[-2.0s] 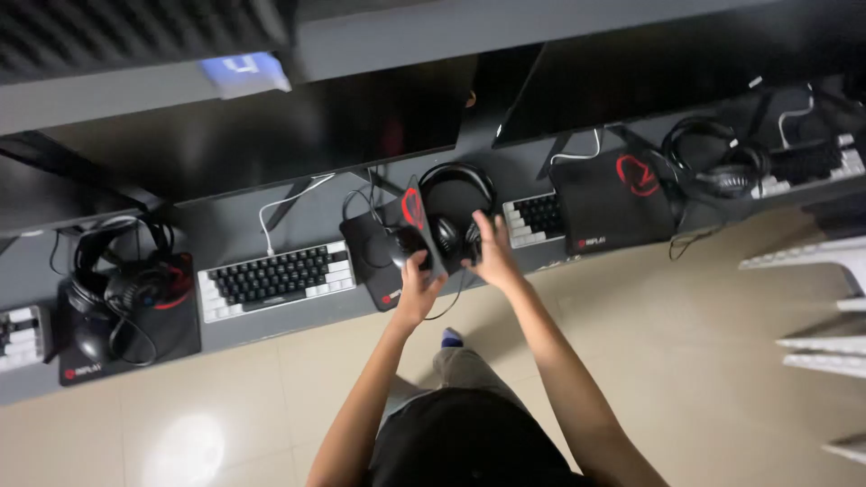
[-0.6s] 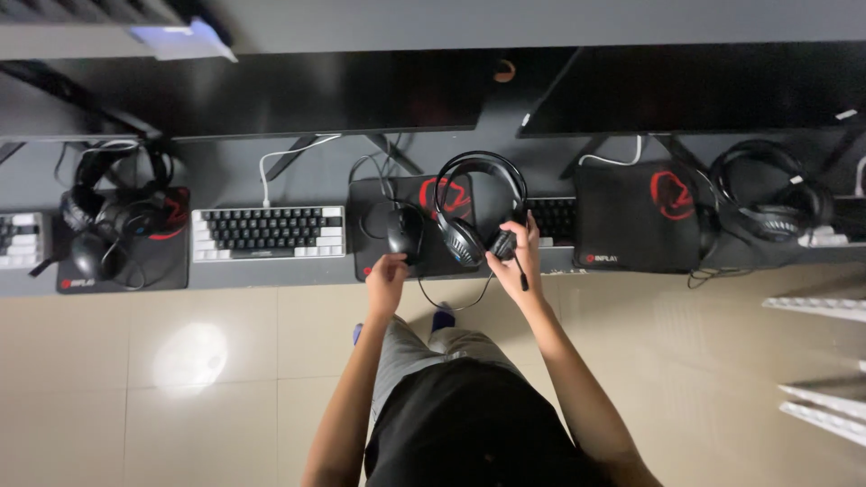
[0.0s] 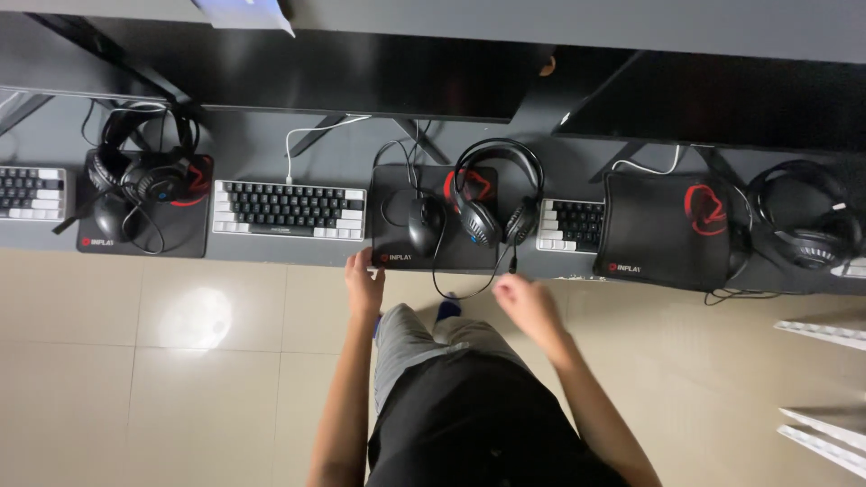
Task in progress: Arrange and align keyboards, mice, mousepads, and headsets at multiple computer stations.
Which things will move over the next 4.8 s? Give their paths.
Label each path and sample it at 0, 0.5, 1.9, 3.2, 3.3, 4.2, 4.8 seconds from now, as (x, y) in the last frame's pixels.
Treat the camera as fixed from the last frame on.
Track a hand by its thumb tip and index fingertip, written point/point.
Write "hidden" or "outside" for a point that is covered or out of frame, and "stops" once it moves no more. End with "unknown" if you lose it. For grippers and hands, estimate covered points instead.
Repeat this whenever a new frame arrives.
black mousepad with red logo: (433, 216) (465, 213) (518, 218) (520, 204) (523, 203) (544, 195) (534, 194)
left hand: (382, 270)/(370, 248) (423, 267)/(423, 266) (439, 255)/(442, 250) (444, 241)/(447, 248) (443, 242)/(445, 247) (447, 251)/(447, 243) (440, 256)/(438, 254)
right hand: (499, 289)/(504, 288) (494, 274)/(497, 263) (451, 199)/(452, 202) (457, 251)/(460, 249) (457, 252)/(459, 250) (475, 255)/(479, 250) (484, 252)/(488, 251)

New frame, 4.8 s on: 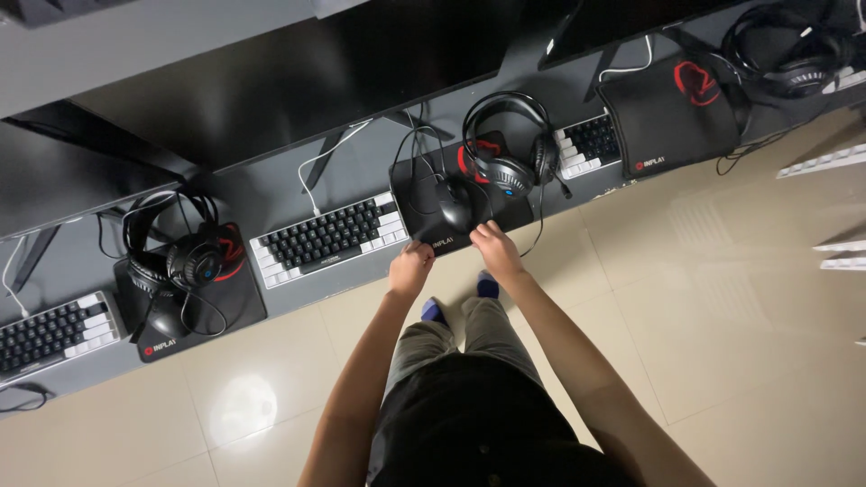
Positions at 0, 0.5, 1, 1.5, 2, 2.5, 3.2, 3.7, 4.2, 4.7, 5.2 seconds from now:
black mousepad with red logo: (460, 193) (391, 149) stops
black and white keyboard: (329, 238) (329, 238) (364, 231) (363, 226) (271, 177) stops
black mousepad with red logo: (670, 116) (670, 116) (670, 116) (670, 116) (670, 116) (670, 116) (649, 119) (617, 111) (772, 65) outside outside
black headset with silver earcups: (785, 51) (785, 51) (785, 51) (785, 51) (785, 51) (785, 51) (785, 51) (785, 51) (850, 40) outside outside
black wired mouse: hidden hidden hidden hidden hidden (693, 127) (693, 127) (693, 127) (693, 127) (677, 131) (659, 134)
left hand: (433, 259)/(430, 258) (388, 252)/(380, 241) (342, 255)/(299, 247) (345, 257)/(315, 247) (438, 264)/(438, 245) (514, 254)/(522, 241) (526, 195)/(506, 177) (496, 172)/(494, 178) (530, 164)/(533, 161) (567, 167)/(569, 163) (562, 182)/(563, 178)
right hand: (473, 244)/(476, 243) (436, 245)/(441, 224) (429, 240)/(435, 223) (428, 237)/(435, 221) (450, 260)/(448, 238) (537, 236)/(532, 224) (622, 166)/(643, 152) (583, 169)/(596, 157) (618, 168)/(619, 143) (701, 143)/(689, 122) (685, 117)/(678, 98)

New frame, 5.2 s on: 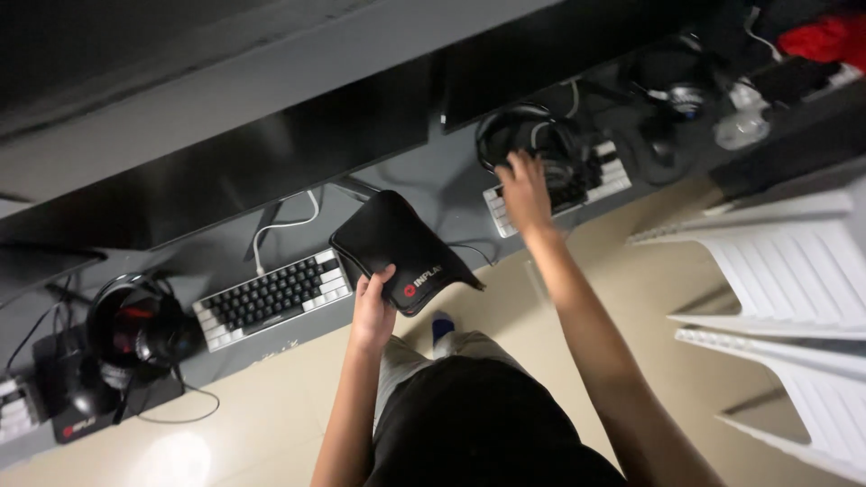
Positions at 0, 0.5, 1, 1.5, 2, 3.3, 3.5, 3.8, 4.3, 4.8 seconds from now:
black mousepad with red logo: (399, 252) (321, 277) (308, 279) (337, 270) (379, 250) (327, 241) (289, 274) (262, 291) (261, 255) (261, 255)
black mousepad with red logo: hidden hidden hidden hidden hidden (432, 224) (427, 236) (433, 237) (440, 224) (459, 221)
black headset with silver earcups: (530, 149) (489, 144) stops
black wired mouse: (424, 236) (402, 247) (430, 182) (458, 148) stops
left hand: (387, 268)/(391, 262) (342, 307)/(340, 295) (343, 300)/(344, 294) (361, 290)/(370, 284) (382, 291)/(369, 286) (293, 280)/(288, 273) (249, 308)/(243, 302) (252, 317)/(224, 300) (358, 277)/(360, 269) (400, 282)/(405, 276)
right hand: (509, 183)/(499, 167) (413, 285)/(393, 263) (443, 210)/(434, 181) (411, 258)/(399, 271) (446, 220)/(449, 211) (430, 240)/(431, 220) (420, 252)/(416, 235) (411, 265)/(408, 256) (419, 229)/(412, 214) (420, 231)/(409, 197)

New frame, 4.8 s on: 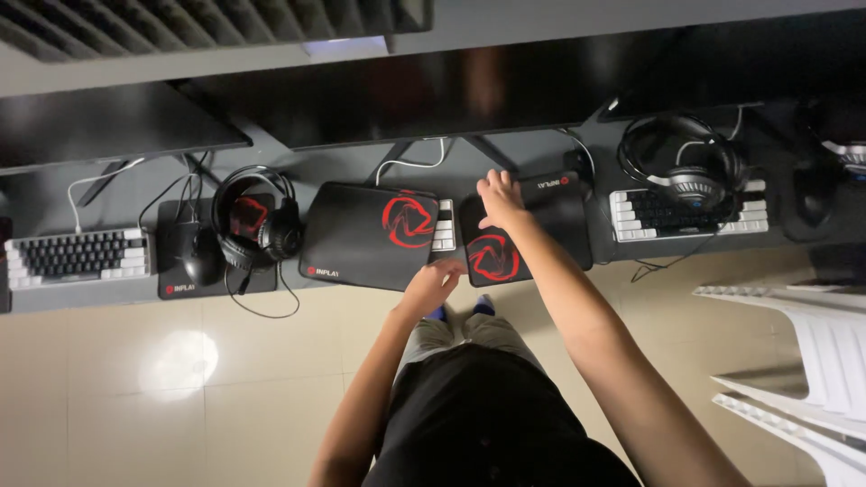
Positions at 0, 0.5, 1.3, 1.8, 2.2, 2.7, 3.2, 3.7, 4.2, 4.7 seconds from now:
black mousepad with red logo: (525, 227) (527, 199) (511, 201) (532, 197) (558, 193) (565, 193) (513, 196) stops
black wired mouse: (578, 166) (578, 166) (578, 166) (578, 166) (578, 166) (578, 166) (547, 139) (539, 132) (502, 181) (508, 194)
left hand: (457, 276)/(464, 271) (473, 272)/(470, 252) (445, 261)/(437, 240) (444, 259)/(444, 253) (457, 264)/(456, 263) (454, 266)/(455, 265) (470, 263)/(478, 251) (473, 264)/(479, 253) stops
right hand: (484, 227)/(482, 190) (516, 185)/(529, 170) (530, 234)/(533, 242) (537, 241)/(555, 233) (522, 266)/(526, 256) (524, 260)/(528, 259) (538, 196)/(524, 163) (520, 166)/(547, 133) (481, 216)/(502, 187) (477, 230)/(507, 193)

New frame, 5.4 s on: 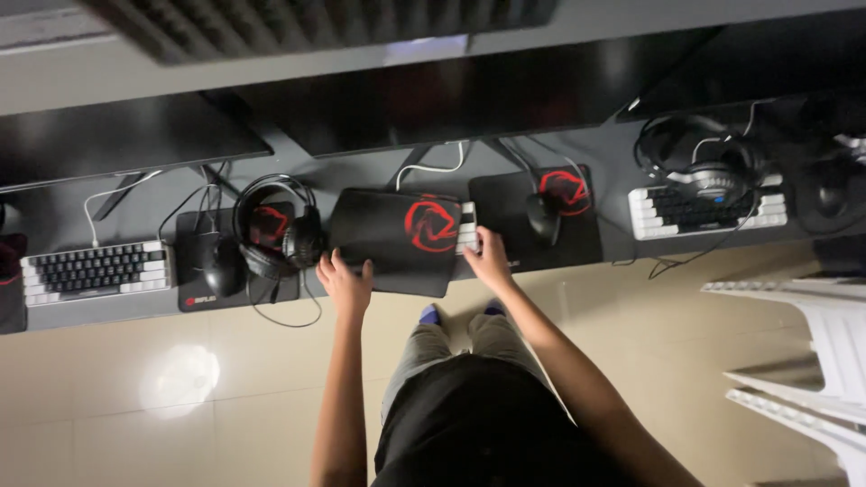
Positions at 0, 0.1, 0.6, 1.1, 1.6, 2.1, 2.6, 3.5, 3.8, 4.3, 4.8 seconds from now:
black mousepad with red logo: (392, 242) (401, 238) (403, 237) (400, 235) (418, 227) (561, 222) (681, 214) (702, 63) stops
black headset with silver earcups: (697, 157) (697, 157) (697, 157) (697, 157) (697, 157) (697, 157) (697, 157) (570, 55) (542, 81) (491, 154) (454, 153)
black wired mouse: (544, 216) (544, 216) (544, 216) (544, 216) (544, 216) (544, 216) (544, 216) (544, 216) (544, 216) (425, 184) (397, 186)
black and white keyboard: (467, 227) (475, 223) (477, 220) (281, 183) stops
left hand: (368, 262)/(333, 247) (374, 258)/(335, 243) (369, 257)/(343, 247) (368, 262)/(350, 253) (399, 242)/(395, 215) (482, 227)/(482, 217) (541, 223)/(545, 212) (532, 145)/(515, 93) (525, 155)/(505, 107) (430, 228)/(429, 191) (414, 232)/(403, 188)
right hand: (464, 248)/(478, 227) (473, 243)/(487, 225) (479, 237)/(491, 221) (467, 250)/(482, 230) (474, 244)/(462, 245) (563, 255)/(565, 237) (668, 252)/(687, 238) (552, 104)/(581, 67) (542, 118)/(573, 98) (497, 190)/(519, 152) (467, 195)/(496, 169)

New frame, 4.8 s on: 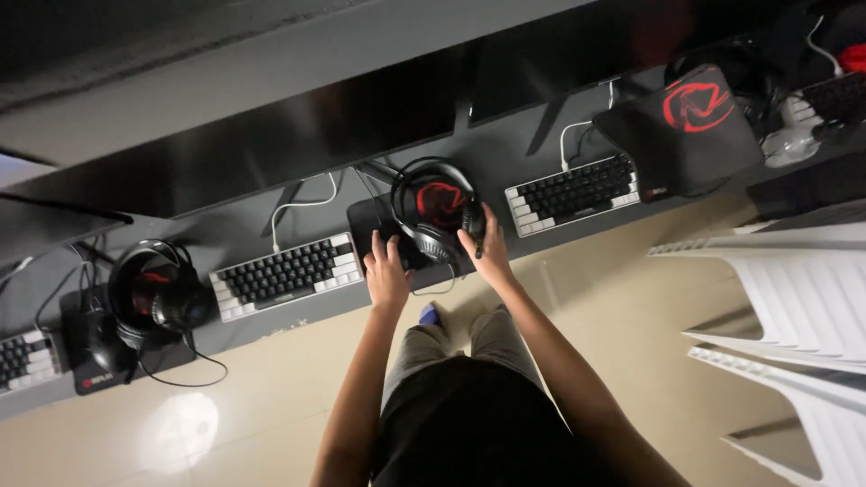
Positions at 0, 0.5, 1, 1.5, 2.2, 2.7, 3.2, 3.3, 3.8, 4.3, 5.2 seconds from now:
black mousepad with red logo: (679, 135) (679, 135) (679, 135) (599, 75) (584, 105) (559, 130) (525, 127) (548, 112) (492, 121) (507, 144) (507, 144)
black headset with silver earcups: (437, 207) (398, 183) (398, 183) (398, 183) (398, 183) (398, 183) (398, 183) (398, 183) (398, 183) (398, 183) hidden
black wired mouse: (386, 239) (347, 235) (347, 235) (347, 235) (347, 235) (347, 235) (347, 235) (347, 235) (347, 235) hidden hidden
clear spray bottle: (790, 143) (790, 143) (790, 143) (790, 143) (790, 143) (790, 143) (686, 109) (670, 115) (648, 93) (786, 14) outside
red cloth: (852, 58) (852, 58) (852, 58) (852, 58) (852, 58) (852, 58) (852, 58) (852, 58) (852, 58) (852, 58) outside
left hand: (410, 276)/(393, 234) (411, 250)/(410, 219) (542, 179)/(543, 170) (525, 147)/(509, 140) (490, 182)/(471, 170) (475, 179)/(467, 173) (469, 166)/(474, 136) (490, 158)/(496, 123) (448, 153)/(437, 128) (610, 171)/(619, 126) (752, 193)/(785, 194)
right hand: (459, 232)/(485, 201) (469, 259)/(493, 216) (574, 193)/(582, 163) (620, 114)/(643, 84) (602, 137)/(614, 133) (597, 148)/(605, 133) (597, 183)/(644, 146) (581, 178)/(627, 144) (560, 164)/(589, 133) (645, 138)/(657, 112) (842, 240)/outside

